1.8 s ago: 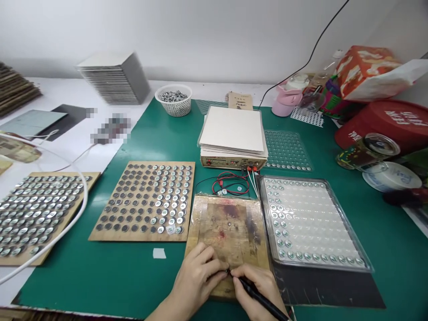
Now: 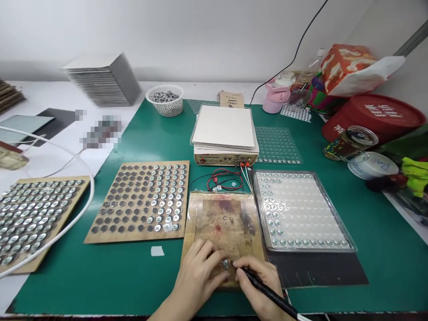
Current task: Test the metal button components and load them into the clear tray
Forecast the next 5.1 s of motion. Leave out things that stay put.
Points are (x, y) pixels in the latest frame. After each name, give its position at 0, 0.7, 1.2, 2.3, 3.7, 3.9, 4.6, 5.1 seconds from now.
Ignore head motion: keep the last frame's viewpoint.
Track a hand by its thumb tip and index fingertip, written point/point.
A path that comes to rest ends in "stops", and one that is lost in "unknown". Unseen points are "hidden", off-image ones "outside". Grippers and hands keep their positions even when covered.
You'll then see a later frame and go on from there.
black test probe pen: (267, 292) (256, 283) (247, 273) (303, 184) hidden (241, 280) (257, 282) (231, 277)
metal button component: hidden hidden hidden (151, 183) (222, 260) (222, 260) (222, 260) (220, 254)
metal button component: hidden hidden hidden hidden hidden hidden (153, 172) (199, 244)
left hand: (228, 266)/(228, 256) (220, 260)/(222, 258) (199, 238)/(200, 236) (151, 181)/(147, 185) (206, 244)/(205, 243) (157, 190)/(158, 190) (153, 172)/(151, 176) (198, 246)/(199, 245)
right hand: (239, 268)/(235, 274) (231, 266)/(223, 271) (228, 263)/(225, 274) (296, 179)/(291, 178) unknown

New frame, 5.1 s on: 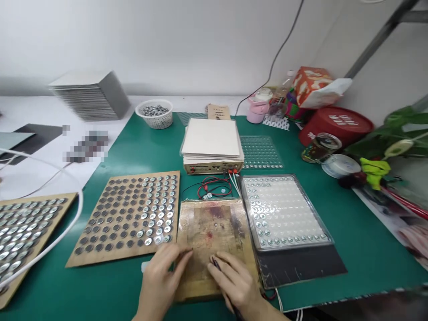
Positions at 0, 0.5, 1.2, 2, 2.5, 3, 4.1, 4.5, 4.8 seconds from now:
black test probe pen: (223, 281) (286, 191) (289, 185) (250, 283) (227, 269) (292, 185) (250, 283) (247, 284) (247, 280)
metal button component: (191, 251) (215, 270) (215, 268) (217, 268) (216, 256) hidden hidden hidden hidden
metal button component: hidden hidden hidden hidden hidden (142, 235) (216, 268) stops
left hand: (191, 253)/(192, 253) (214, 272)/(215, 269) (210, 269)/(211, 269) (213, 267)/(215, 265) (155, 240)/(155, 238) (139, 235)/(139, 235) (214, 268)/(215, 269) stops
right hand: (222, 281)/(207, 272) (279, 185)/(275, 185) (278, 180)/(275, 178) (228, 272)/(223, 277) (225, 276)/(212, 269) (285, 185)/(279, 183) (226, 271)/(221, 276) stops

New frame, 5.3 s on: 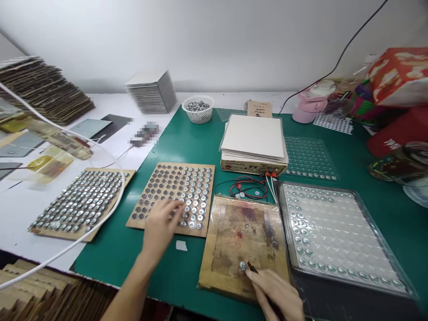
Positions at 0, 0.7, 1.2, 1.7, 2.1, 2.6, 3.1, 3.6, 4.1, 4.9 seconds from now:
black test probe pen: (262, 285) (357, 210) (379, 219) (277, 299) (277, 301) (247, 283) (352, 209) (300, 307) (277, 299) (246, 282)
metal button component: hidden (179, 201) (239, 270) (241, 271) (241, 271) hidden hidden hidden hidden hidden
metal button component: hidden hidden hidden hidden hidden hidden (186, 178) (241, 271) (242, 270) hidden
left hand: (186, 210)/(187, 210) (182, 202)/(177, 204) (238, 270)/(236, 268) (240, 269)/(239, 267) (242, 272)/(240, 271) (184, 172)/(183, 172) (194, 178)/(187, 182) (240, 271)/(238, 271) (240, 270)/(238, 272) (186, 170)/(185, 170)
right hand: (253, 281)/(241, 275) (349, 201)/(339, 199) (362, 206)/(356, 206) (251, 279)/(245, 283) (252, 279)/(247, 285) (248, 287)/(232, 275) (346, 201)/(340, 199) (271, 268)/(264, 271) (251, 278)/(246, 285) (244, 290)/(233, 280)

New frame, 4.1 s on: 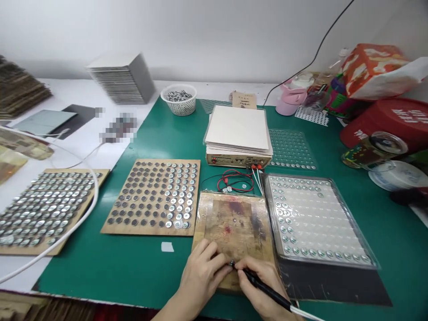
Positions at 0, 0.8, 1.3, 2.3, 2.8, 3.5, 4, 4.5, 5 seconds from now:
black test probe pen: (266, 288) (236, 276) (337, 197) (264, 292) (240, 278) (345, 197) (297, 286) (266, 288) (241, 281)
metal button component: hidden hidden (174, 169) (232, 266) hidden hidden hidden hidden hidden
metal button component: hidden hidden hidden hidden hidden (188, 185) (231, 265) (234, 266) hidden
left hand: (230, 264)/(228, 266) (170, 166)/(169, 166) (179, 172)/(175, 173) (232, 265)/(233, 264) (176, 168)/(176, 168) (194, 189)/(188, 190) (232, 265)/(230, 264) (231, 264)/(233, 263) (173, 170)/(173, 171)
right hand: (241, 271)/(237, 278) (235, 284)/(223, 276) (333, 188)/(329, 189) (240, 272)/(233, 276) (239, 281)/(225, 269) (339, 191)/(330, 189) (272, 249)/(264, 247) (241, 270)/(238, 279) (239, 279)/(225, 271)

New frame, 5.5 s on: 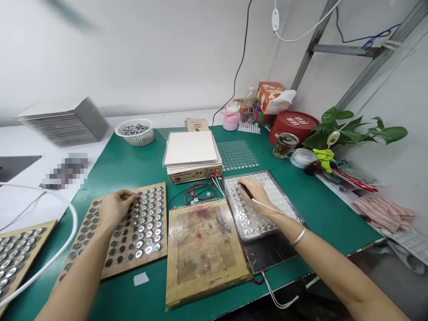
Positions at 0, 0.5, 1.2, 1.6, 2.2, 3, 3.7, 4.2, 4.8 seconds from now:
black test probe pen: (247, 191) (250, 239) (234, 264) (233, 276) (249, 205) (236, 270) (209, 270) (257, 187) (233, 268)
metal button component: (135, 195) (207, 267) (207, 263) (205, 258) hidden hidden hidden hidden hidden
metal button component: hidden hidden hidden hidden (135, 220) (206, 262) hidden hidden hidden
metal button component: hidden hidden hidden hidden hidden hidden hidden (138, 201) (205, 264)
left hand: (140, 194)/(137, 198) (207, 270)/(208, 269) (200, 260)/(202, 260) (133, 217)/(134, 220) (135, 217)/(132, 224) (203, 262)/(204, 263) (137, 206)/(137, 207) (137, 199)/(135, 204) (203, 264)/(203, 266)
right hand: (241, 187)/(237, 187) (229, 221)/(224, 220) (213, 262)/(214, 272) (214, 264)/(205, 267) (241, 198)/(233, 200) (214, 267)/(211, 274) (211, 274)/(198, 269) (253, 184)/(249, 184) (213, 266)/(207, 272)

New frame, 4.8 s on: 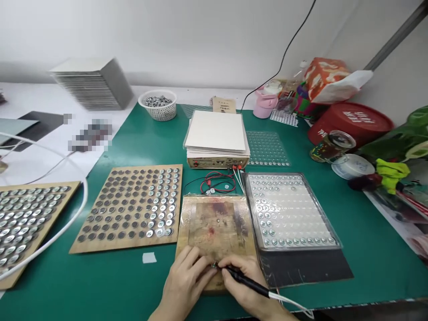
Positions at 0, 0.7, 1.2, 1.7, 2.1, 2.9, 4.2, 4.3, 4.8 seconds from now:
black test probe pen: (247, 281) (246, 281) (283, 240) (299, 197) (248, 284) (249, 282) (247, 272) stops
metal button component: hidden hidden hidden (189, 234) (215, 263) stops
left hand: (212, 265)/(213, 266) (199, 247)/(202, 246) (152, 195)/(149, 196) (185, 232)/(183, 235) (212, 262)/(213, 261) (214, 262)/(212, 264) (153, 186)/(153, 187) (154, 186)/(153, 187) (152, 181)/(151, 185)
right hand: (224, 271)/(217, 275) (224, 266)/(218, 273) (270, 224)/(258, 220) (286, 190)/(280, 187) (222, 271)/(217, 276) (222, 268)/(219, 275) (224, 266)/(222, 274) stops

